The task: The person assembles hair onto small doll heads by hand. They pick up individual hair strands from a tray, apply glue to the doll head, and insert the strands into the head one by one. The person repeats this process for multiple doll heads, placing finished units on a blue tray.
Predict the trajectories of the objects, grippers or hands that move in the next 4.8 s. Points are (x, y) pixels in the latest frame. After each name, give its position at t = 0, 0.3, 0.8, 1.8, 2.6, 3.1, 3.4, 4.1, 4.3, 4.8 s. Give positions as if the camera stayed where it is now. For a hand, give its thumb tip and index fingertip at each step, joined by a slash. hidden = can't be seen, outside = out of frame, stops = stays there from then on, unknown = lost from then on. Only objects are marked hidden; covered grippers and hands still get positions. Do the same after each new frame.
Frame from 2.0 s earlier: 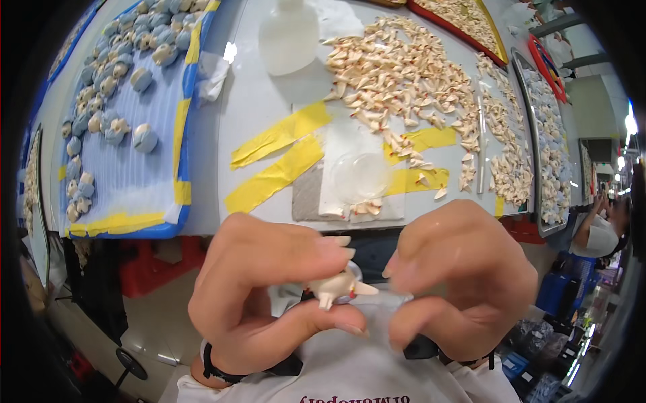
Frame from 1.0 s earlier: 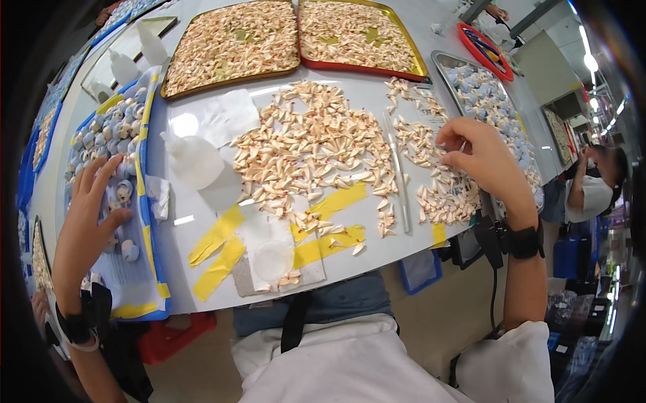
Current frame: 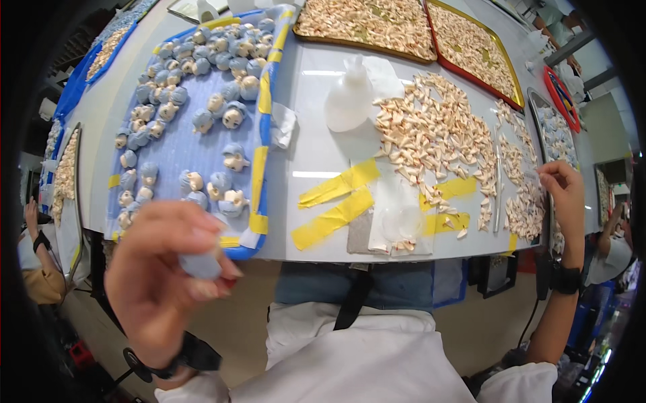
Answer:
translucent glue squeeze bottle: (349, 99) (349, 99) (349, 99) (349, 99) (349, 99) (356, 90) (484, 163) (481, 201) stops
blue-haired doll head: (201, 263) (302, 291) (324, 279) (390, 311) (362, 299) (328, 288) (316, 278) (339, 288) (334, 280) (328, 282)
small cream pointed doll piece: (540, 177) (510, 195) (399, 225) (430, 328) (378, 301) (328, 289) (296, 279) hidden hidden hidden
left hand: (214, 291)/(204, 246) (336, 320)/(316, 287) (317, 295)/(338, 255) (396, 343)/(391, 291) (392, 318)/(371, 278) (346, 302)/(330, 261) (352, 310)/(308, 259) (364, 344)/(329, 287) (359, 336)/(326, 274) (352, 308)/(321, 265)
right hand: (545, 177)/(544, 176) (518, 193)/(520, 183) (410, 223)/(408, 209) (423, 344)/(452, 311) (463, 235)/(489, 221) (366, 111)/(362, 87) (513, 171)/(474, 151) (501, 209)/(489, 165) (499, 210)/(491, 167) (509, 211)/(494, 173)

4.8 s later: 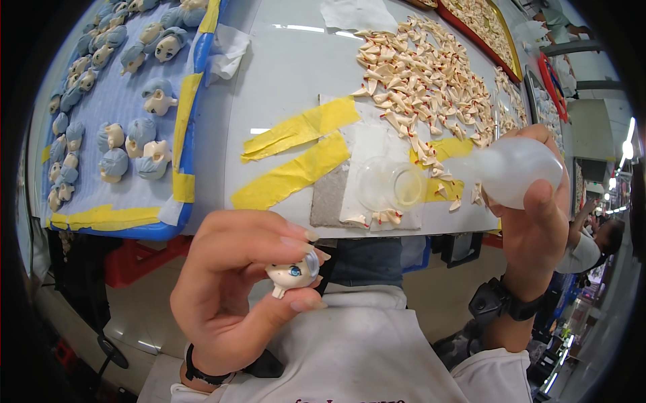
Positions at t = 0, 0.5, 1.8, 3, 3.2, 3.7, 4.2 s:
translucent glue squeeze bottle: (510, 171) (361, 11) (324, 22) stops
blue-haired doll head: (293, 270) (275, 275) (338, 288) (314, 301) (318, 290) (307, 282) (309, 286)
left hand: (328, 308)/(282, 245) (295, 298)/(270, 249) (347, 308)/(348, 270) (343, 350)/(310, 266) (348, 325)/(317, 261) (328, 309)/(304, 259) (339, 318)/(303, 257)
right hand: (543, 190)/(508, 141) (377, 36)/outside (514, 142)/(515, 136) (525, 137)/(524, 131) (523, 136)/(524, 124) (475, 125)/(480, 115) (551, 227)/(555, 205)

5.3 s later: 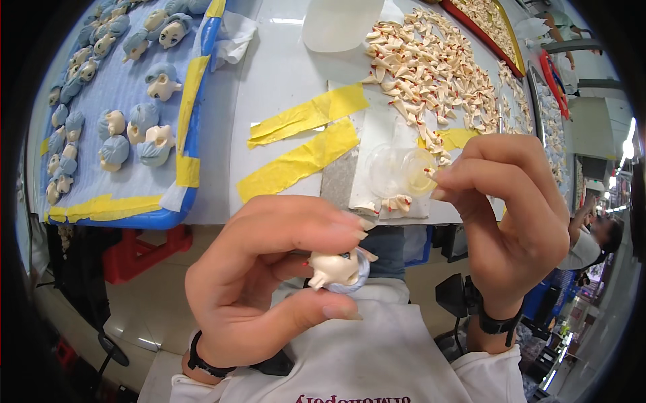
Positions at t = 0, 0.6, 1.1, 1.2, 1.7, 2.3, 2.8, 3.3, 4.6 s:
blue-haired doll head: (340, 269) (372, 295) (488, 250) (501, 243) hidden hidden hidden hidden hidden
blue-haired doll head: hidden hidden hidden hidden hidden (63, 141) (266, 257) (324, 275) (337, 256)
small cream pointed doll piece: (432, 174) (394, 294) hidden hidden hidden hidden hidden hidden hidden
small cream pointed doll piece: hidden hidden hidden hidden hidden hidden (502, 149) (543, 169) (420, 171)
left hand: (377, 313)/(330, 220) (386, 358)/(350, 255) (412, 303)/(436, 277) (373, 298)/(385, 261) (118, 155)/(122, 107) (68, 162)/(65, 110) (272, 291)/(252, 226) (335, 307)/(326, 252) (359, 292)/(317, 216)
right hand: (459, 182)/(463, 174) (405, 285)/(423, 291) (405, 345)/(418, 230) (499, 252)/(500, 204) (552, 182)/(555, 163) (520, 156)/(521, 149) (511, 155)/(517, 152) (552, 181)/(555, 164) (443, 166)/(455, 153)

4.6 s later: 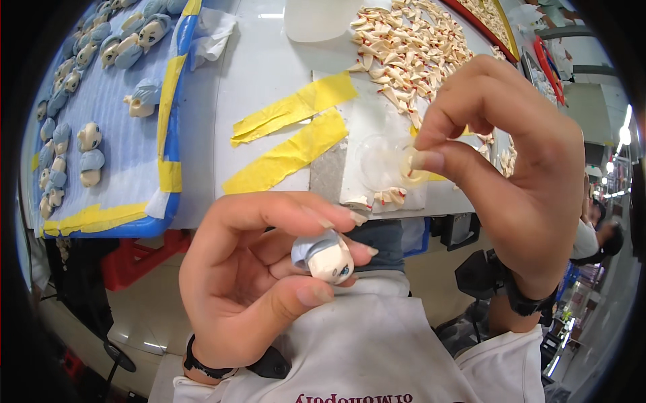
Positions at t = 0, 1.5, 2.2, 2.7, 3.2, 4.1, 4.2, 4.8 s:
blue-haired doll head: (325, 257) (382, 279) (317, 253) (266, 259) (256, 271) (284, 270) (286, 271) (320, 256)
small cream pointed doll piece: (412, 161) (395, 315) (316, 277) (262, 278) (251, 291) (265, 292) (267, 294) (292, 302)
small cream pointed doll piece: hidden hidden hidden (490, 130) (519, 140) (522, 139) (498, 146) (429, 160)
left hand: (348, 296)/(304, 215) (394, 312)/(392, 280) (348, 284)/(299, 236) (303, 285)/(233, 224) (303, 302)/(226, 239) (323, 312)/(263, 245) (327, 317)/(261, 250) (345, 318)/(321, 276)
right hand: (437, 155)/(449, 141) (409, 281)/(424, 299) (491, 139)/(494, 130) (504, 132)/(506, 124) (535, 155)/(522, 142) (530, 148)/(535, 132) (505, 155)/(515, 136) (461, 166)/(465, 157)

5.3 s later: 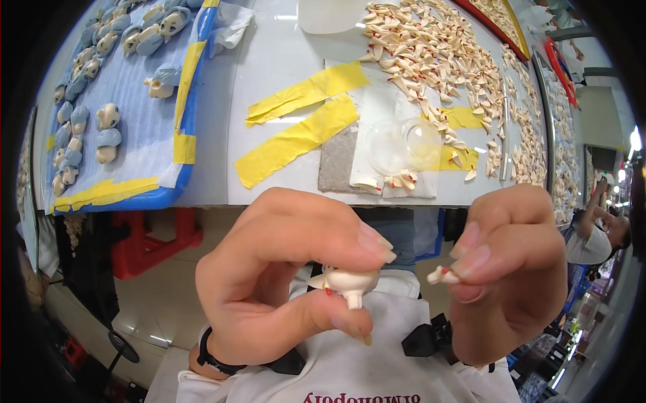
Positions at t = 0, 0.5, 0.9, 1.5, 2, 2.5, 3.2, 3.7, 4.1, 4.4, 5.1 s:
blue-haired doll head: (350, 279) (365, 289) (361, 287) hidden hidden hidden hidden hidden hidden hidden hidden
blue-haired doll head: hidden hidden hidden hidden hidden hidden (187, 252) (283, 264) (263, 242) (265, 247) (336, 262)
small cream pointed doll piece: (320, 283) (329, 293) hidden hidden hidden hidden hidden hidden hidden hidden hidden
small cream pointed doll piece: (442, 275) (391, 287) (392, 284) hidden hidden hidden hidden hidden hidden hidden hidden
small cream pointed doll piece: hidden hidden hidden hidden hidden hidden (538, 127) (538, 162) (519, 168) (495, 144) (444, 158)
left hand: (369, 325)/(347, 252) (385, 346)/(344, 244) (391, 323)/(365, 261) (85, 152)/(74, 119) (72, 140)/(63, 126) (109, 120)/(118, 93) (153, 295)/(184, 215) (318, 329)/(282, 226) (276, 304)/(259, 195) (298, 310)/(266, 217) (352, 308)/(333, 227)
right hand: (448, 274)/(471, 258) (392, 285)/(415, 286) (398, 321)/(435, 273) (569, 179)/(569, 166) (532, 132)/(534, 121) (527, 123)/(526, 115) (545, 131)/(545, 125) (542, 167)/(545, 153) (514, 177)/(525, 154) (494, 144)/(509, 130) (457, 158)/(472, 142)

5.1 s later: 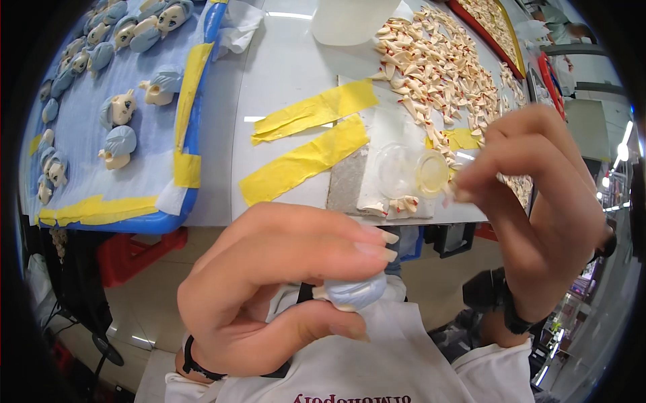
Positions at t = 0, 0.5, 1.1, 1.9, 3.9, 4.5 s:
blue-haired doll head: (352, 290) (382, 307) (349, 284) (354, 276) (344, 290) (371, 280)
small cream pointed doll piece: (451, 189) (404, 322) (372, 298) (339, 292) (313, 286) (340, 280)
small cream pointed doll piece: hidden hidden hidden (451, 119) (451, 170) (476, 215)
left hand: (365, 329)/(351, 259) (387, 345)/(367, 279) (379, 337)/(351, 263) (371, 300)/(354, 256) (364, 324)/(343, 267) (404, 343)/(354, 236)
right hand: (462, 188)/(480, 178) (405, 291)/(430, 310) (512, 175)/(531, 164) (469, 125)/(471, 115) (464, 171)/(479, 159) (456, 229)/(485, 217)

